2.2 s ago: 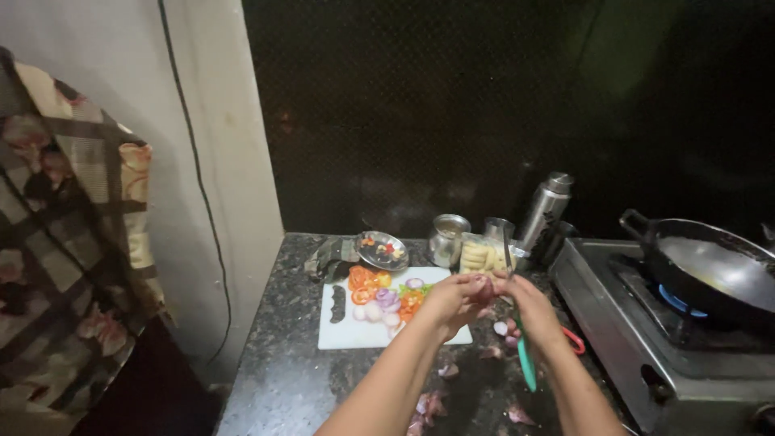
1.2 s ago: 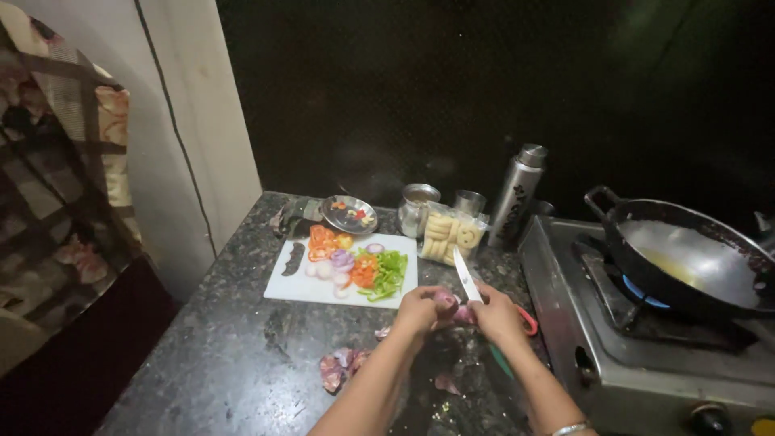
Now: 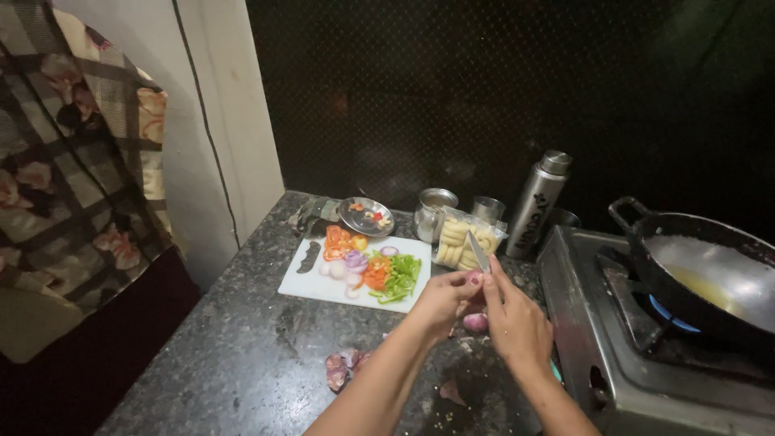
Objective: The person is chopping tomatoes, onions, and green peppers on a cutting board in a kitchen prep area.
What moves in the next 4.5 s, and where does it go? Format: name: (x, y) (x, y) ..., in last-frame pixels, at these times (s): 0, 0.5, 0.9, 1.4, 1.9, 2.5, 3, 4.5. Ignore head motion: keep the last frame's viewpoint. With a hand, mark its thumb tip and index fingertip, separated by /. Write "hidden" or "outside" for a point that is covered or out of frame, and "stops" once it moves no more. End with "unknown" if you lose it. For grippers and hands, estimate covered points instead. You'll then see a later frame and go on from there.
teal-handled knife: (496, 285) (482, 278) (479, 273) (476, 273) (485, 294) (473, 291) (468, 287) (474, 296)
small red onion: (473, 280) (468, 279) (466, 271) (448, 269) (446, 289) (458, 288) (459, 290) (438, 290)
left hand: (477, 279)/(488, 277) (470, 279)/(481, 279) (470, 273)/(474, 266) (439, 265)/(443, 260) (435, 275)/(448, 290) (450, 293)/(463, 282) (450, 283)/(464, 284) (433, 293)/(431, 279)
right hand: (488, 280)/(493, 257) (479, 277)/(480, 259) (479, 272)/(477, 253) (469, 271)/(475, 251) (485, 291)/(484, 273) (455, 293)/(471, 269) (454, 290)/(467, 273) (474, 295)/(475, 279)

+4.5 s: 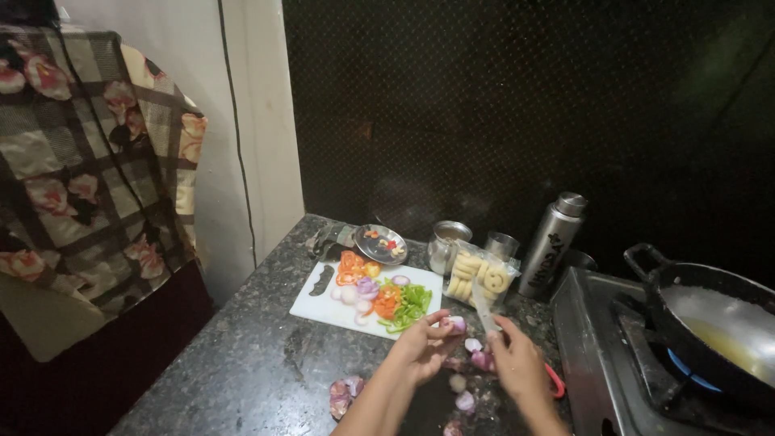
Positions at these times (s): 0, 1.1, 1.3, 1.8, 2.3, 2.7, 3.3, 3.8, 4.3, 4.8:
teal-handled knife: (492, 334) (495, 355) (494, 336) (499, 316) (516, 249) (524, 184) (525, 162) (535, 162) (551, 165) (556, 178)
small red onion: (454, 325) (457, 318) (464, 313) (482, 307) (504, 240) (506, 179) (508, 157) (515, 152) (521, 157) (519, 160)
left hand: (449, 327)/(448, 312) (452, 316)/(461, 310) (455, 307)/(471, 312) (478, 297)/(476, 316) (494, 228)/(494, 265) (500, 158)/(491, 199) (506, 132)/(496, 181) (504, 122)/(504, 173) (527, 124)/(504, 174) (509, 125)/(520, 176)
right hand: (491, 333)/(493, 317) (483, 324)/(479, 318) (468, 329)/(480, 314) (475, 321)/(484, 300) (490, 253)/(506, 253) (494, 195)/(512, 170) (495, 172)/(514, 148) (504, 168)/(525, 138) (513, 173)/(534, 149) (522, 173)/(543, 157)

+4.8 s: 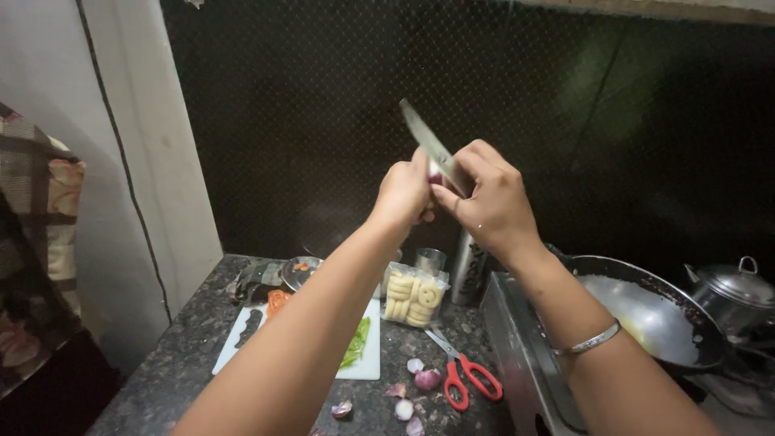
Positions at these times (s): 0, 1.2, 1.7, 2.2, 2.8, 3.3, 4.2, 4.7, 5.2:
teal-handled knife: (465, 191) (453, 210) (450, 227) (478, 247) (469, 258) (480, 257) (478, 264) (467, 262) (469, 256)
small red onion: (435, 176) (434, 198) (432, 214) (426, 213) (435, 222) (437, 241) (433, 245) (425, 245) (435, 258)
left hand: (422, 146)/(438, 190) (420, 166)/(426, 195) (413, 185)/(419, 206) (427, 209)/(430, 203) (433, 225)/(434, 211) (428, 251)/(432, 228) (421, 254)/(424, 229) (419, 255)/(417, 235) (435, 258)/(437, 251)
right hand: (437, 190)/(452, 174) (432, 204)/(440, 187) (431, 223)/(439, 204) (449, 218)/(447, 214) (450, 227)/(443, 224) (452, 235)/(451, 236) (447, 243)/(450, 238) (445, 244)/(442, 235) (445, 257)/(447, 245)

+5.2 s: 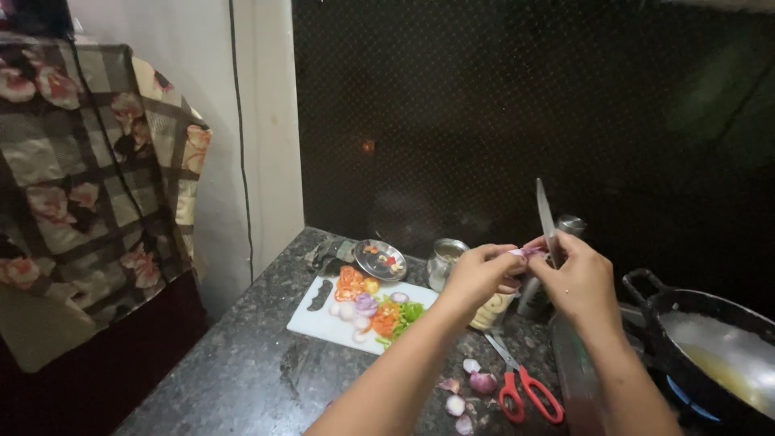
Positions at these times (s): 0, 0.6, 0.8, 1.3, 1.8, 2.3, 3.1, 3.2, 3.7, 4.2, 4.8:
teal-handled knife: (556, 260) (526, 276) (524, 278) (524, 289) (523, 298) (536, 323) (529, 341) (523, 348) (459, 314) (400, 299) (378, 288)
small red onion: (517, 257) (493, 262) (487, 265) (488, 289) (489, 301) (493, 306) (449, 319) (441, 324) (424, 309) (386, 295) (371, 282)
left hand: (518, 256)/(519, 251) (502, 258)/(511, 252) (499, 266)/(497, 256) (495, 283)/(492, 252) (493, 287)/(489, 307) (502, 295)/(485, 310) (465, 310)/(466, 313) (453, 312)/(451, 317) (430, 302)/(430, 302) (390, 292)/(392, 294) (372, 274)/(371, 275)
right hand: (530, 256)/(533, 245) (499, 283)/(503, 254) (497, 282)/(510, 263) (502, 289)/(504, 272) (505, 290)/(508, 288) (510, 291)/(505, 296) (505, 327)/(505, 328) (496, 337)/(503, 329) (442, 308)/(445, 282) (368, 301)/(389, 271) (347, 277)/(375, 282)

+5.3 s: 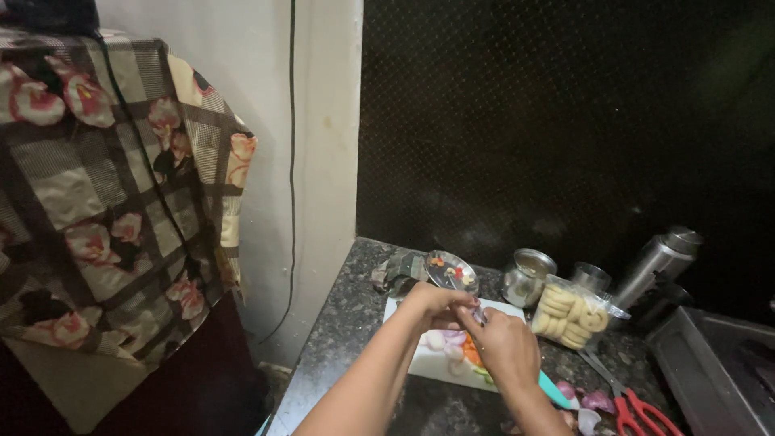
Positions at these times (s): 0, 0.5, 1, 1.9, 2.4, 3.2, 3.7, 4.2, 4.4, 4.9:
teal-handled knife: (496, 335) (493, 339) (499, 352) (498, 355) (498, 366) (494, 350) (490, 342) (486, 340) (488, 340) (494, 335)
small red onion: (473, 314) (474, 301) (484, 308) (476, 312) (451, 334) (453, 333) (458, 331) (458, 330) (461, 329) (466, 326)
left hand: (474, 302)/(468, 303) (467, 283)/(486, 288) (480, 294)/(490, 297) (472, 306)/(479, 307) (449, 325)/(454, 330) (461, 316)/(459, 320) (455, 313)/(461, 322) (463, 324)/(463, 322) (467, 323)/(463, 323) (473, 320)/(469, 314)
right hand: (458, 312)/(484, 327) (483, 297)/(483, 337) (498, 300)/(491, 345) (487, 306)/(484, 345) (480, 322)/(477, 356) (484, 323)/(478, 320) (481, 340)/(475, 311) (451, 338)/(466, 302) (451, 336)/(476, 321) (458, 329)/(489, 328)

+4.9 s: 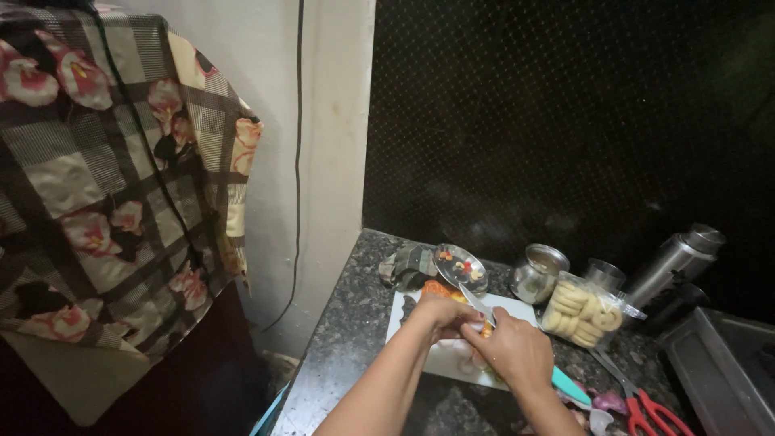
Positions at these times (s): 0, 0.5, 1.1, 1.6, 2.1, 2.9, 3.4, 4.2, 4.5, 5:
teal-handled knife: (503, 333) (504, 340) (506, 341) (501, 337) (500, 347) (503, 351) (494, 344) (487, 334) (486, 334) (490, 339)
small red onion: (472, 322) (474, 318) (472, 313) (469, 313) (471, 323) (462, 326) (449, 319) (462, 319) stops
left hand: (480, 316)/(475, 310) (481, 311)/(474, 308) (481, 306)/(476, 304) (477, 303)/(470, 299) (473, 314)/(473, 319) (451, 321)/(457, 315) (446, 318)/(444, 305) (467, 313)/(465, 311) stops
right hand: (466, 326)/(497, 326) (467, 324)/(492, 322) (467, 316)/(489, 327) (461, 316)/(488, 331) (465, 329)/(479, 340) (474, 320)/(490, 327) (481, 336)/(482, 327) (454, 331)/(473, 296) (457, 330)/(476, 304) (461, 326)/(483, 321)

